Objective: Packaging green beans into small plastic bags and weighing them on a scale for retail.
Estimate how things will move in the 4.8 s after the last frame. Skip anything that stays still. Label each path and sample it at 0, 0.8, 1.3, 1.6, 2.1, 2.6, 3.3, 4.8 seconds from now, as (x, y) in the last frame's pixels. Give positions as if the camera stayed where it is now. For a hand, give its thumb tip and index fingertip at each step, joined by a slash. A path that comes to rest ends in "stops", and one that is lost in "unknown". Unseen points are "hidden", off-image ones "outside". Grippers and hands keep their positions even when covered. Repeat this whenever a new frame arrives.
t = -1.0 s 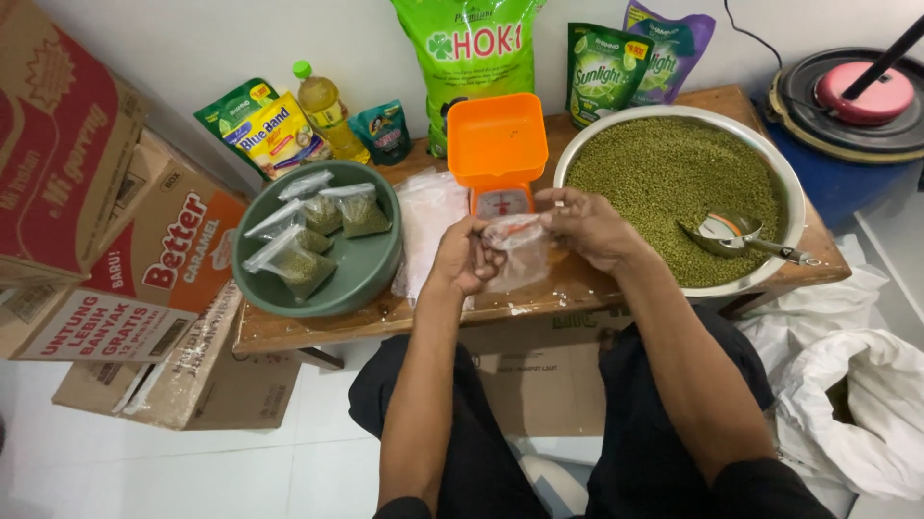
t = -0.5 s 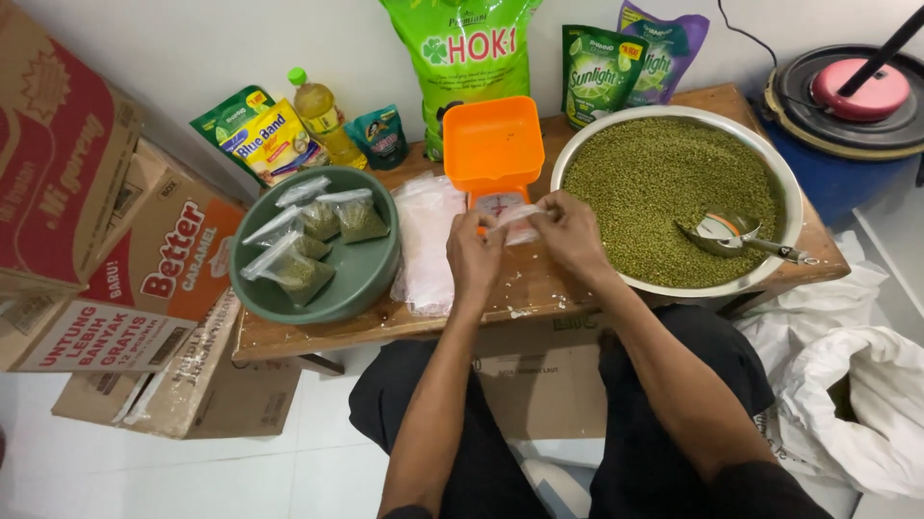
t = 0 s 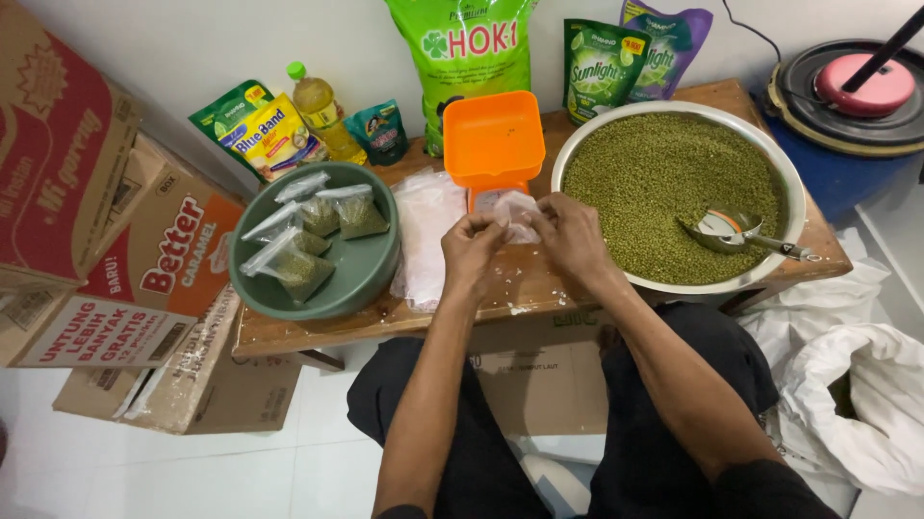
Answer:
small clear plastic bag: (517, 218) (522, 231) (524, 237) (522, 235) (516, 215) (517, 225) (518, 220) (512, 225)
left hand: (505, 223)/(497, 219) (490, 220)/(496, 229) (513, 224)/(508, 236) (518, 223)/(496, 207) (488, 221)/(489, 220) (496, 222)/(492, 226) (512, 224)/(507, 224) (486, 218)/(484, 225)
right hand: (528, 218)/(536, 208) (543, 201)/(547, 186) (525, 219)/(530, 218) (535, 217)/(541, 224) (539, 217)/(546, 204) (534, 211)/(540, 192) (526, 236)/(521, 193) (526, 224)/(542, 209)

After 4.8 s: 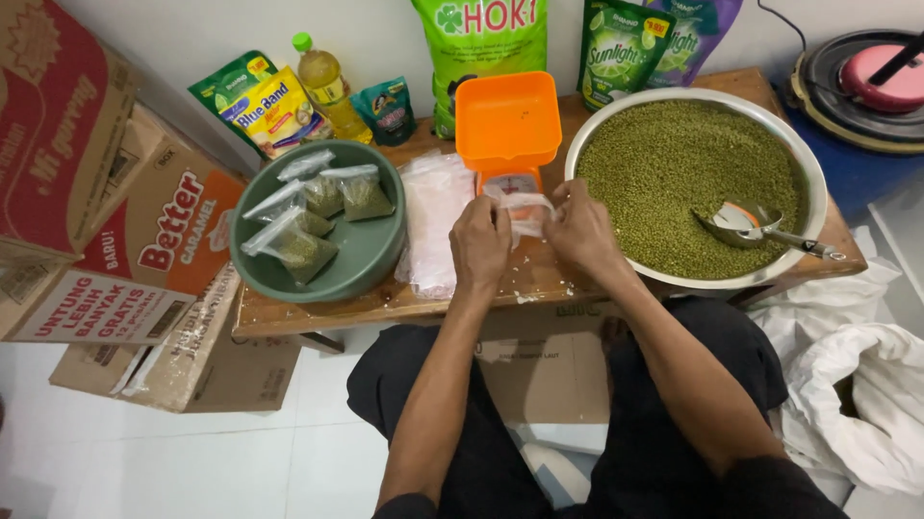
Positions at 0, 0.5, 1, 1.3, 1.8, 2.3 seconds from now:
small clear plastic bag: (527, 215) (528, 215) (523, 218) (529, 211) (584, 196) (689, 203)
left hand: (501, 207)/(499, 214) (505, 215)/(504, 226) (508, 207)/(498, 199) (511, 195)/(507, 202) (572, 172)/(568, 162) (696, 175)/(678, 174)
right hand: (541, 214)/(558, 199) (535, 209)/(553, 202) (538, 214)/(543, 195) (546, 210)/(548, 206) (605, 182)/(603, 179) (721, 174)/(719, 166)

